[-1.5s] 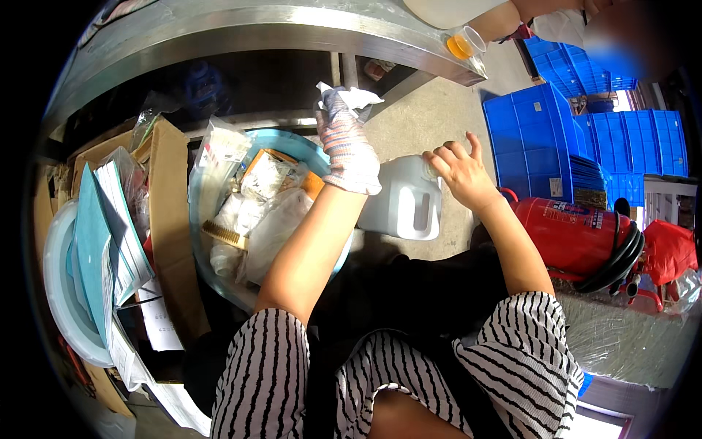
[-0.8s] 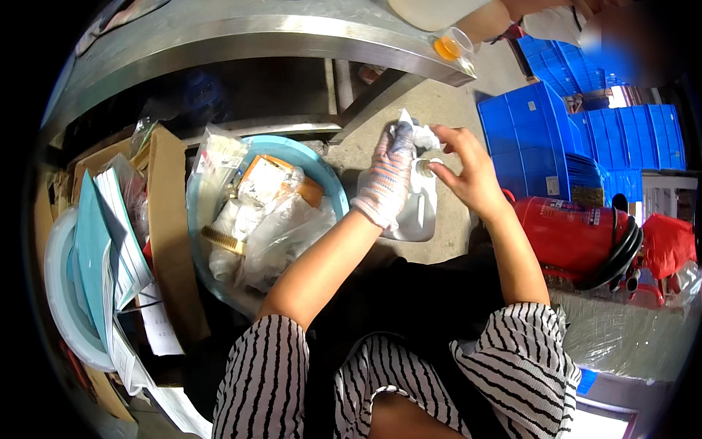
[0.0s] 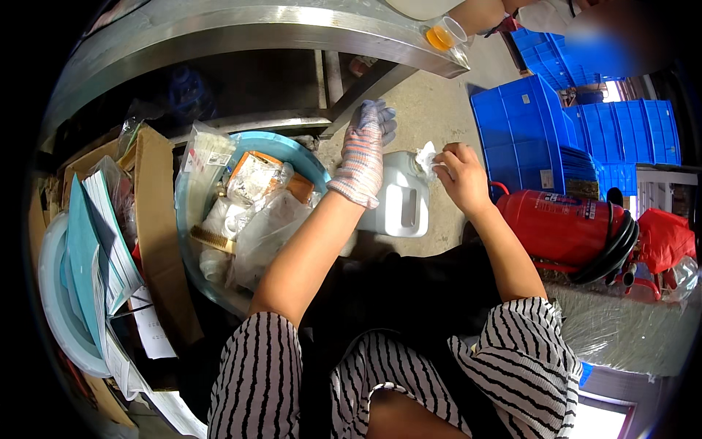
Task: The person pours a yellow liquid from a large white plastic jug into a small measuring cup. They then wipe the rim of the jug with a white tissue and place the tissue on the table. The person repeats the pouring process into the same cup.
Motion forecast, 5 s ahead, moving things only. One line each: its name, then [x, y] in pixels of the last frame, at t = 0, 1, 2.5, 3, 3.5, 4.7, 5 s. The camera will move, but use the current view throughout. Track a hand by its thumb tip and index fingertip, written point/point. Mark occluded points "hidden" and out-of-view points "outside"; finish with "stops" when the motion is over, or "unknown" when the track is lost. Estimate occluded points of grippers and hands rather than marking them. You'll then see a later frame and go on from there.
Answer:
white tissue: [428, 159] [426, 163] [449, 159] [435, 164] [438, 161] [439, 170] [436, 160]

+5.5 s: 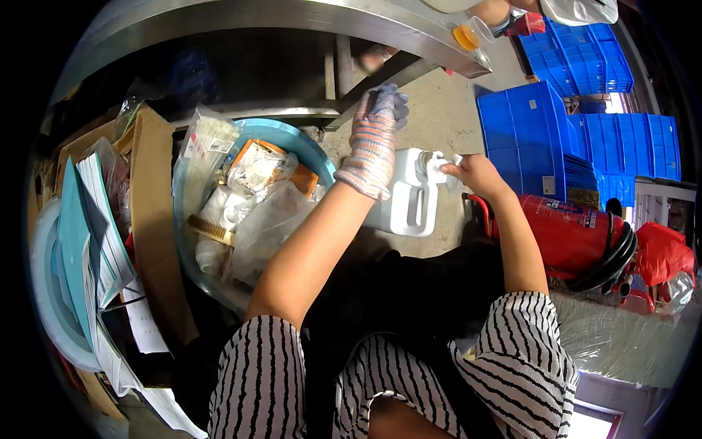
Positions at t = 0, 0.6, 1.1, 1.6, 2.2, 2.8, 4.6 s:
white tissue: [443, 168] [438, 160] [454, 162] [438, 155] [432, 159] [441, 157] [448, 159]
right hand: [441, 170]/[465, 178] [440, 175]/[431, 146] [451, 166]/[462, 156] [437, 168]/[448, 145] [431, 161]/[447, 160] [438, 163]/[445, 148] [440, 157]/[456, 143]

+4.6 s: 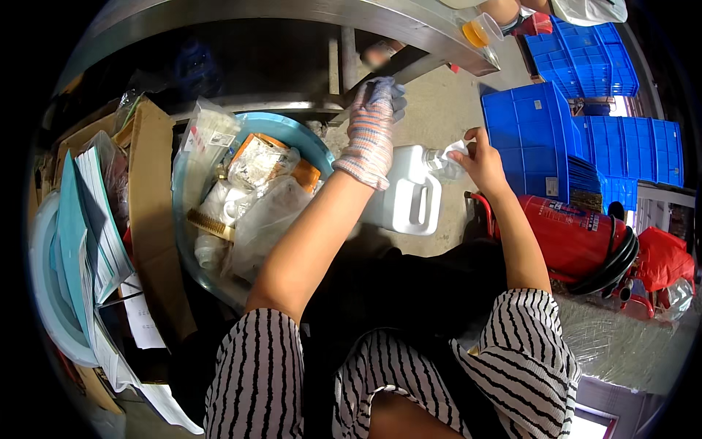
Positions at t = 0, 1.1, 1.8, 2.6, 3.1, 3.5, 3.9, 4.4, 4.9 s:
white tissue: [453, 158] [422, 158] [421, 158] [424, 163] [423, 160] [423, 163] [423, 163] [425, 163] [432, 172]
left hand: [388, 80]/[392, 79] [368, 91]/[374, 92] [374, 92]/[378, 90] [365, 81]/[371, 81] [358, 79]/[366, 79] [357, 82]/[364, 81] [358, 83]/[368, 82] [362, 104]/[368, 101] [377, 107]/[385, 105]
right hand: [445, 156]/[462, 143] [421, 170]/[433, 154] [441, 171]/[426, 154] [425, 175]/[430, 155] [430, 176]/[425, 151] [433, 179]/[428, 154] [425, 179]/[431, 156] [424, 179]/[428, 155] [433, 181]/[436, 156]

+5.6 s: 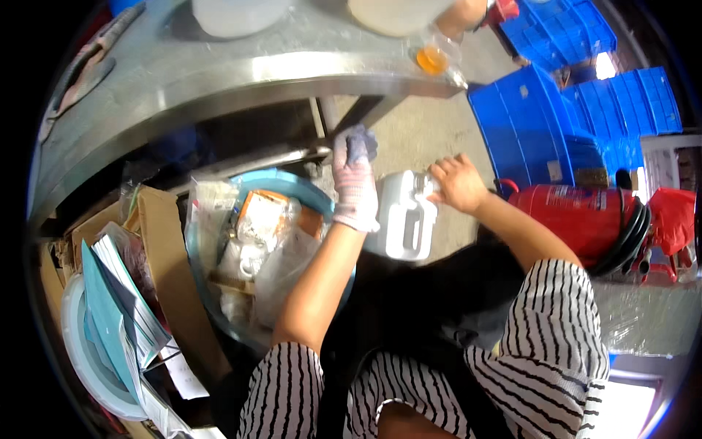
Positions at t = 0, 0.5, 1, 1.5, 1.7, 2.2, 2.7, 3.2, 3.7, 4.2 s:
white tissue: [429, 188] [444, 177] [445, 170] [433, 168] [426, 171] [437, 169] [445, 148] [428, 161] [472, 141] [615, 320]
left hand: [359, 131]/[366, 126] [359, 133]/[363, 127] [369, 128]/[373, 121] [367, 124]/[372, 119] [361, 124]/[367, 120] [360, 122]/[367, 122] [359, 123]/[367, 124] [352, 123]/[362, 123] [335, 120]/[348, 116] [361, 133]/[363, 124]
right hand: [433, 197]/[436, 167] [457, 173]/[458, 158] [458, 166]/[466, 156] [444, 163]/[443, 161] [439, 165]/[442, 162] [446, 155]/[440, 161] [453, 149]/[450, 147] [440, 154]/[436, 164] [486, 135]/[472, 144] [616, 323]/[628, 324]

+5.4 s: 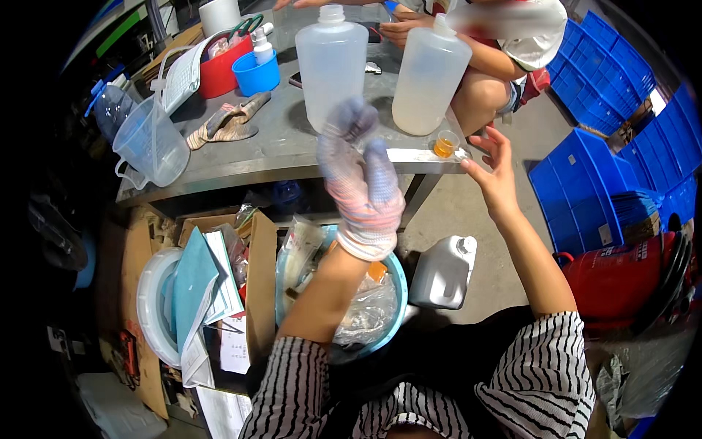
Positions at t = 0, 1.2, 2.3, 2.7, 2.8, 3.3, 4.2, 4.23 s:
small clear measuring cup: [445, 144] [359, 1] outside outside outside outside outside outside
left hand: [374, 141]/[339, 109] [175, 126]/[153, 123] [172, 132]/[161, 124] [167, 134]/[155, 129] [167, 135]/[154, 129] [170, 132]/[152, 128] [157, 139]/[149, 129] [156, 138]/[146, 130]
right hand: [459, 163]/[484, 130] [353, 4]/outside [359, 1]/outside [367, 4]/outside [366, 3]/outside [357, 1]/outside [366, 8]/outside [366, 8]/outside

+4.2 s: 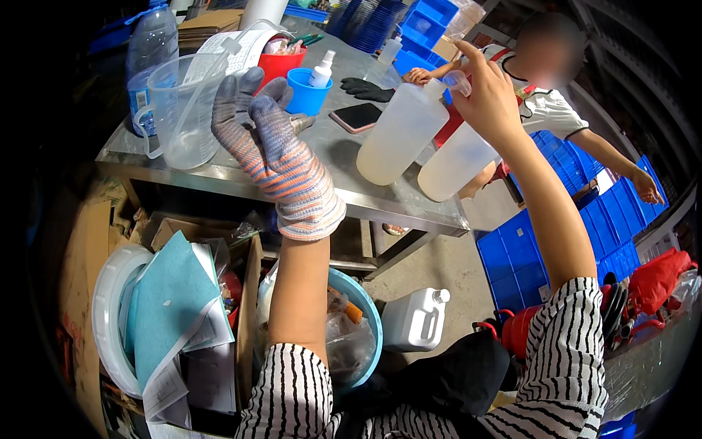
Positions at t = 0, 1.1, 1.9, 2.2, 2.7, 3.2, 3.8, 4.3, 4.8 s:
small clear measuring cup: [456, 81] hidden [177, 138] stops
white squeeze-bottle cap with long tube: [231, 46] [231, 46] [231, 46] [237, 34] [251, 7] [471, 33] [509, 57] [459, 52] [448, 68]
left hand: [257, 100]/[238, 82] [387, 139]/[335, 56] [393, 193]/[303, 21] [377, 197]/[313, 55] [369, 197]/[309, 29] [205, 112]/[191, 72] [283, 99]/[253, 52] [288, 91]/[248, 48] [289, 90]/[246, 48]
right hand: [457, 91]/[457, 45] [333, 60]/[363, 25] [255, 23]/outside [261, 39]/[242, 10] outside [560, 50]/[559, 22] [566, 56]/[564, 34] [468, 64]/[456, 56] [471, 71]/[458, 52]

